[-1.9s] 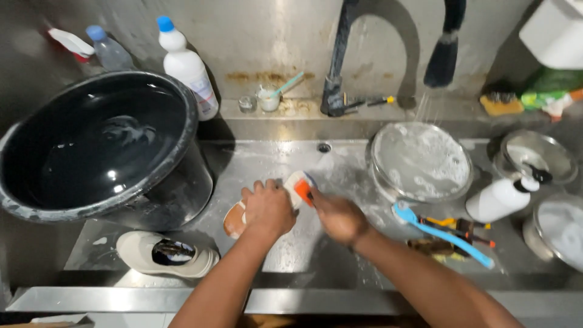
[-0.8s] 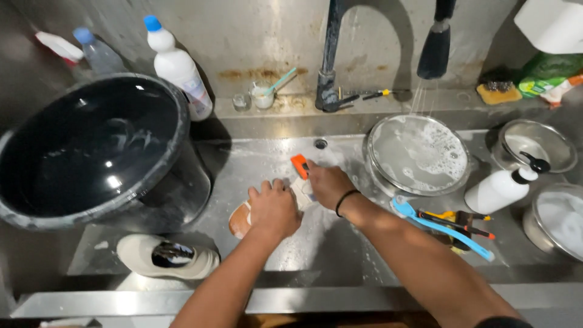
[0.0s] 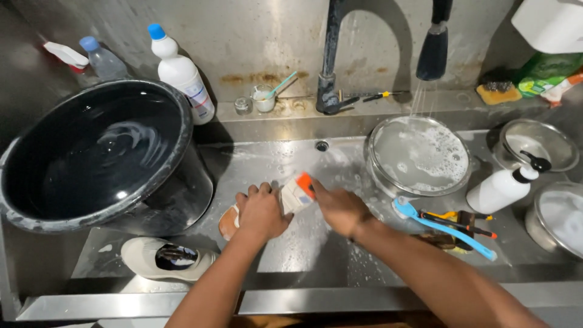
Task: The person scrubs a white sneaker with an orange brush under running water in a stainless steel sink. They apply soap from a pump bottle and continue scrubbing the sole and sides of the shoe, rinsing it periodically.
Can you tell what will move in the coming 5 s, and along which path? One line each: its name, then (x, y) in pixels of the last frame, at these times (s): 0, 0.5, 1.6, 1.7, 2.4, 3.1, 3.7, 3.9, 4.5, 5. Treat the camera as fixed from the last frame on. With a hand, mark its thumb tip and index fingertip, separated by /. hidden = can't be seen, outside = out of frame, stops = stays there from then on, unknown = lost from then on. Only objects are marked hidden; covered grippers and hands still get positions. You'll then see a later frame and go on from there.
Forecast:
white sneaker with orange and blue sole: (266, 208) (273, 214) (271, 214) (268, 215) (265, 224) (263, 223) (271, 222) (272, 228) (281, 229) (285, 224)
large orange brush with black grip: (322, 197) (356, 202) (372, 193) (374, 185) (371, 141) (378, 137) (349, 194) (314, 199) (318, 202) (339, 226)
left hand: (290, 216)/(275, 195) (289, 229)/(274, 203) (289, 223)/(278, 203) (286, 222)/(272, 203) (286, 231)/(272, 207) (284, 229)/(272, 205) (291, 228)/(277, 202) (295, 234)/(280, 210) (301, 233)/(282, 215) (299, 233)/(280, 217)
right hand: (319, 192)/(318, 191) (361, 197)/(363, 193) (366, 181)/(362, 187) (368, 172)/(354, 173) (365, 130)/(354, 134) (372, 128)/(348, 110) (341, 195)/(343, 194) (303, 201)/(318, 201) (308, 207)/(324, 208) (322, 227)/(338, 227)

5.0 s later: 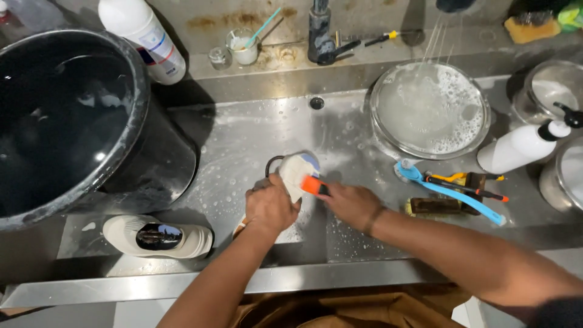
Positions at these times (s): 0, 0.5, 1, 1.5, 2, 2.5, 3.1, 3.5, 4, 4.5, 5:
white sneaker with orange and blue sole: (280, 193) (284, 189) (284, 187) (281, 186) (284, 185) (284, 182) (285, 184) (283, 185) (282, 187) (282, 184) (287, 180)
large orange brush with black grip: (337, 195) (391, 121) (323, 174) (316, 165) (425, 125) (369, 177) (434, 126) (303, 167) (299, 160) (316, 173) (381, 132)
left hand: (295, 202)/(274, 186) (301, 195)/(272, 178) (301, 193)/(274, 184) (295, 192)/(270, 181) (299, 193)/(272, 158) (298, 191)/(272, 165) (300, 192)/(272, 175) (303, 191)/(276, 180) (301, 188)/(278, 177) (303, 188)/(278, 178) (301, 187)/(274, 175)
right hand: (318, 197)/(336, 196) (372, 126)/(388, 139) (312, 181)/(327, 177) (296, 169)/(307, 165) (412, 123)/(427, 131) (358, 178)/(374, 183) (419, 121)/(435, 131) (294, 171)/(307, 165) (289, 164)/(304, 162) (307, 179)/(324, 177) (367, 147)/(376, 139)

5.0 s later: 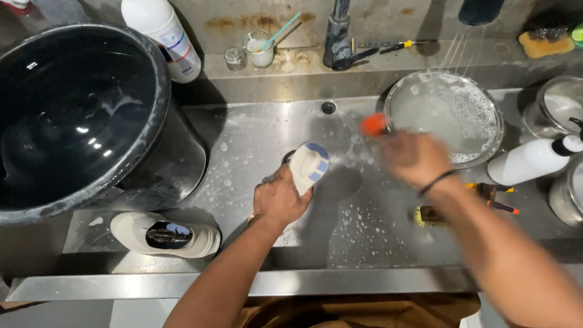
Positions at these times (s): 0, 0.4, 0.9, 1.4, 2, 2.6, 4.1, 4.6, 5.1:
white sneaker with orange and blue sole: (296, 182) (293, 181) (290, 168) (278, 132) (294, 119) (304, 136) (305, 183) stops
large orange brush with black grip: (396, 138) (373, 192) (390, 212) stops
slim black brush with orange trim: (492, 204) (492, 204) (492, 204) (492, 204) (492, 204) (492, 204) (492, 204) (472, 197) (472, 128)
left hand: (310, 190)/(283, 177) (308, 183)/(281, 172) (303, 181)/(277, 149) (301, 141)/(303, 145) (320, 125)/(323, 119) (329, 144)/(336, 132) unknown
right hand: (380, 153)/(387, 145) (357, 194)/(373, 194) (375, 212)/(392, 210) (412, 113)/(408, 110) (379, 101)/(377, 102) (361, 154)/(361, 129) (489, 206)/(491, 196) (480, 212)/(478, 200) (478, 144)/(468, 136)

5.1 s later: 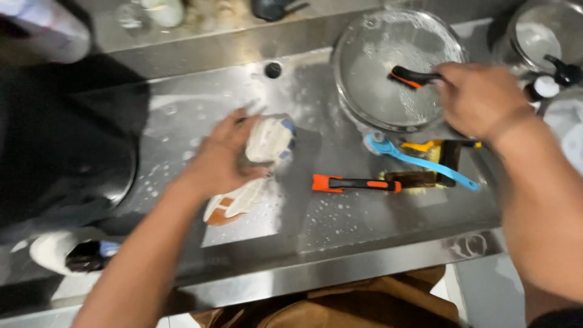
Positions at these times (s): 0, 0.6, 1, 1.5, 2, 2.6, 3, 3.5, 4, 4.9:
white sneaker with orange and blue sole: (253, 169) (227, 181) (230, 180) (228, 177) (228, 175) (240, 177) (237, 178) (240, 182) (248, 195) (244, 194)
slim black brush with orange trim: (430, 79) (255, 142) (259, 159) (261, 154) (257, 153) (335, 102) (273, 141) (407, 79) (274, 128) (276, 125)
left hand: (240, 145)/(241, 121) (232, 176)/(202, 141) (236, 177)/(210, 139) (236, 172)/(209, 133) (234, 171)/(208, 135) (241, 177)/(218, 137) (241, 176)/(218, 138) (236, 176)/(229, 131) (251, 186)/(259, 154) (246, 180)/(255, 149)
right hand: (438, 96)/(428, 86) (260, 146)/(260, 147) (257, 159)/(266, 169) (259, 161)/(265, 162) (252, 153)/(264, 162) (334, 126)/(332, 101) (267, 140)/(283, 150) (403, 75)/(411, 83) (260, 128)/(284, 123) (265, 135)/(286, 132)

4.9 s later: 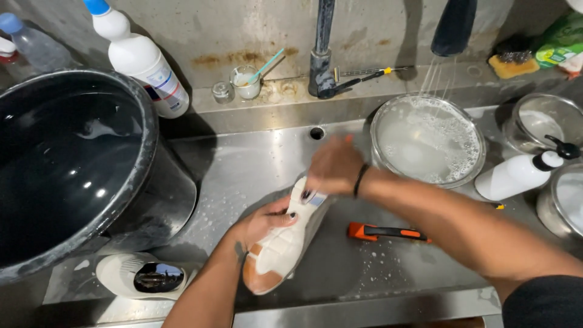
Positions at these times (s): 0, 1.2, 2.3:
white sneaker with orange and blue sole: (285, 235) (287, 199) (284, 188)
slim black brush with orange trim: (322, 176) (434, 153) (373, 177)
left hand: (297, 219)/(303, 194) (286, 199)/(258, 163) (273, 161)/(230, 164)
right hand: (311, 183)/(330, 182) (429, 150)/(442, 155) (382, 181)/(378, 172)

